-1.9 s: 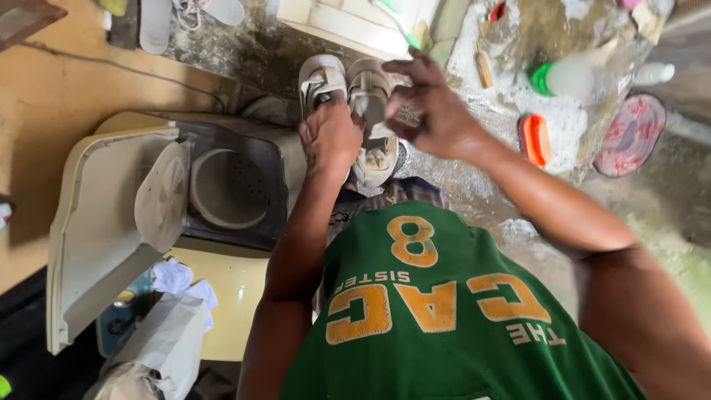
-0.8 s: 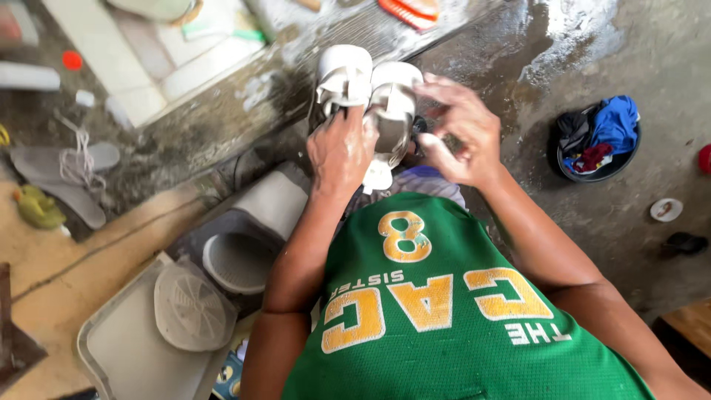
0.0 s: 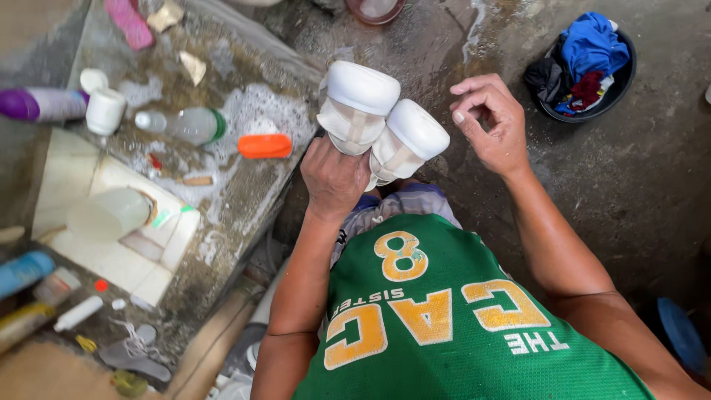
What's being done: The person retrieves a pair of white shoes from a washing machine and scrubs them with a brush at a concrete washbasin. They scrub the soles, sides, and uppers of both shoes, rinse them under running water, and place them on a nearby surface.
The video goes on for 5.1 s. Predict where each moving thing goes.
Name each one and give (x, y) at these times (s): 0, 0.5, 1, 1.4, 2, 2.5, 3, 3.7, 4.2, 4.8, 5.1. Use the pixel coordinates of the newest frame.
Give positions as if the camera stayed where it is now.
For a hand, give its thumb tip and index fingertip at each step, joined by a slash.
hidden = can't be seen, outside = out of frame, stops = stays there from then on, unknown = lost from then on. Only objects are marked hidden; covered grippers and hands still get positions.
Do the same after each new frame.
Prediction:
white strap shoe: (358, 107) outside outside outside outside outside outside outside outside (487, 16) (444, 142)
white strap shoe: (407, 142) (459, 68) outside outside outside outside outside outside outside (540, 14) (489, 129)
left hand: (369, 147)/(368, 132) (445, 66)/(443, 35) outside outside outside outside outside outside outside (525, 22)/(500, 24) (478, 139)/(459, 143)
right hand: (457, 113)/(463, 112) (542, 80)/(549, 82) outside outside outside outside outside outside outside outside/(568, 8) (537, 46)/(524, 52)

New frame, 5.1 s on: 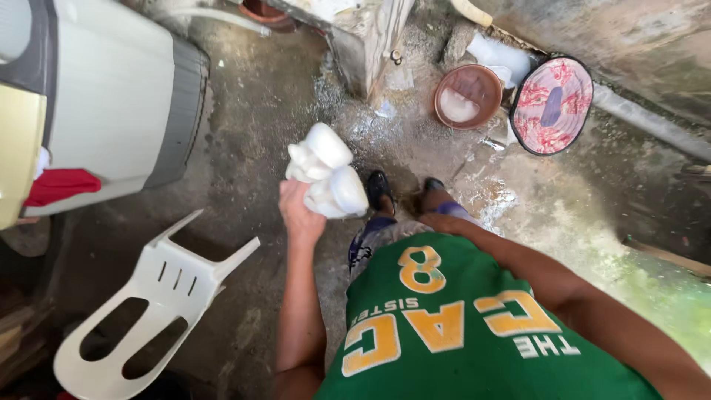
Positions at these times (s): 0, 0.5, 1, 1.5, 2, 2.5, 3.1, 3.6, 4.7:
white strap shoe: (318, 153) (171, 122) outside outside outside outside outside outside outside
white strap shoe: (337, 193) (212, 155) (102, 41) outside outside outside outside outside outside
left hand: (326, 186)/(319, 169) (194, 151)/(181, 144) (95, 32)/(76, 17) outside outside outside outside outside outside
right hand: (417, 230)/(412, 223) outside outside outside outside outside outside outside outside

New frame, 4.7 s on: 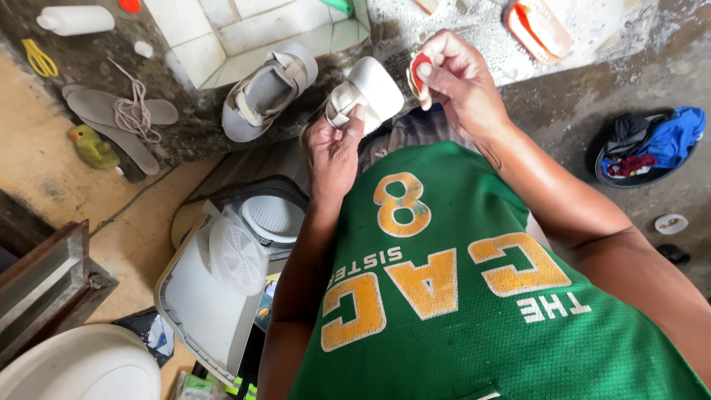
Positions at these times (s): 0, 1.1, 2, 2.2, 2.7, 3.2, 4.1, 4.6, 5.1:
white strap shoe: (362, 96) (376, 84) (377, 79) (390, 89) (401, 92) (396, 86) (386, 82) (395, 85) (400, 86)
small red scrubbing brush: (419, 72) (404, 34) (402, 59) (413, 43) (448, 45) (430, 60) (476, 94) (458, 99) (453, 93)
left hand: (359, 114)/(362, 103) (378, 89)/(378, 75) (382, 82)/(384, 75) (396, 93)/(397, 88) (406, 103)/(408, 95) (401, 82)/(406, 76) (388, 91)/(392, 80) (403, 95)/(401, 90) (418, 96)/(415, 89)
right hand: (422, 64)/(425, 66) (400, 31)/(411, 38) (411, 62)/(420, 72) (420, 51)/(430, 63) (439, 39)/(448, 49) (431, 70)/(441, 76) (475, 81)/(496, 88) (460, 110)/(475, 104) (449, 71)/(455, 77)

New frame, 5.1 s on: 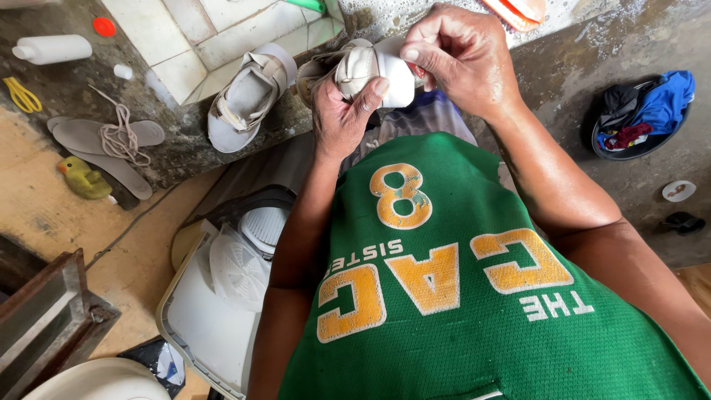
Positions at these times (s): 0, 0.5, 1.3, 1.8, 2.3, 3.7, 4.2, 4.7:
white strap shoe: (364, 73) (367, 68) (368, 65) (356, 72) (354, 74) (320, 77) stops
small red scrubbing brush: (416, 73) (415, 53) (415, 18) (392, 63) (388, 41) hidden hidden hidden
left hand: (383, 81)/(380, 76) (392, 70)/(387, 67) (378, 74)/(376, 68) (366, 78)/(368, 75) (353, 88)/(352, 80) (310, 87)/(310, 78) (307, 91)/(307, 76) (302, 87)/(301, 74)
right hand: (408, 51)/(416, 57) (407, 53)/(416, 59) (408, 6)/(409, 19) (397, 38)/(399, 50) (386, 23)/(391, 33) (359, 68)/(360, 71) (356, 67)/(358, 66) (355, 61)/(357, 62)

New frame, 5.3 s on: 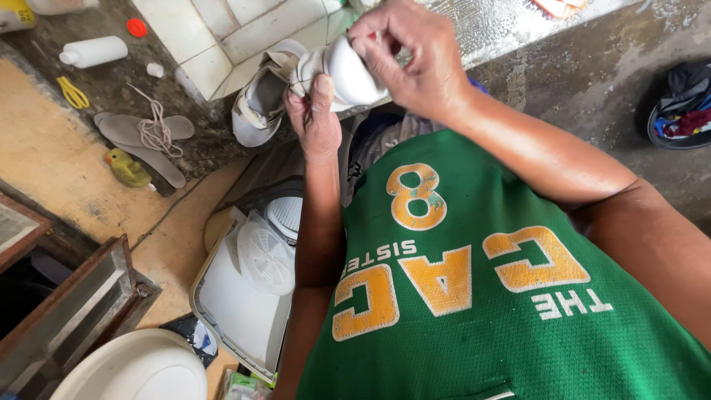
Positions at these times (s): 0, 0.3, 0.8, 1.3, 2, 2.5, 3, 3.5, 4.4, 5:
white strap shoe: (339, 72) (334, 72) (339, 70) (332, 67) (343, 67) (344, 55) (353, 45) (360, 37) (390, 59) (382, 70)
left hand: (320, 80)/(317, 59) (319, 77)/(317, 63) (324, 78)/(324, 67) (316, 79)/(319, 63) (332, 71)/(338, 59) (330, 62)/(337, 52) (350, 40)/(360, 37) (345, 25)/(356, 20) (393, 67)/(393, 56) (409, 109)/(406, 91)
right hand: (368, 43)/(369, 43) (368, 56)/(371, 56) (364, 46)/(368, 47) (363, 53)/(364, 56) (373, 44)/(377, 45) (378, 47)/(383, 55) (402, 41)/(397, 44) (411, 65)/(406, 61) outside/(434, 8) (459, 59)/(456, 65)

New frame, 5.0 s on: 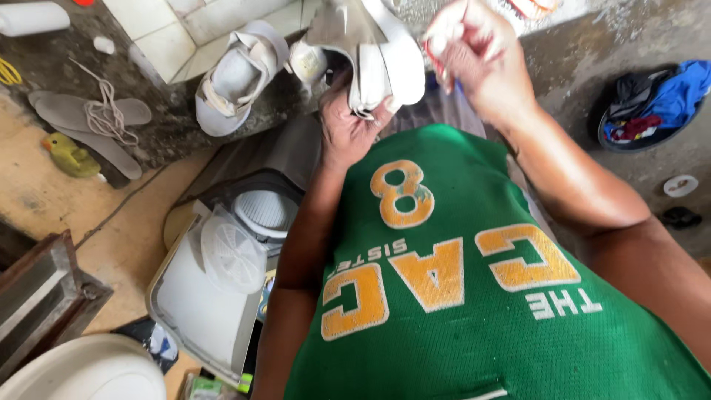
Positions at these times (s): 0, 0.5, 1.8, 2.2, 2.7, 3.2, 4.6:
white strap shoe: (361, 53) (362, 65) (380, 58) (362, 56) (341, 27) (323, 4) outside
small red scrubbing brush: (432, 56) hidden (423, 39) (427, 38) hidden hidden hidden
left hand: (388, 97)/(385, 78) (398, 103)/(398, 89) (409, 111)/(404, 92) (383, 96)/(383, 80) (332, 51)/(337, 36) (305, 13)/outside outside
right hand: (440, 47)/(437, 53) (423, 62)/(423, 69) (428, 40)/(430, 48) (425, 34)/(425, 34) (387, 32)/(389, 38) (375, 20)/(380, 20) outside

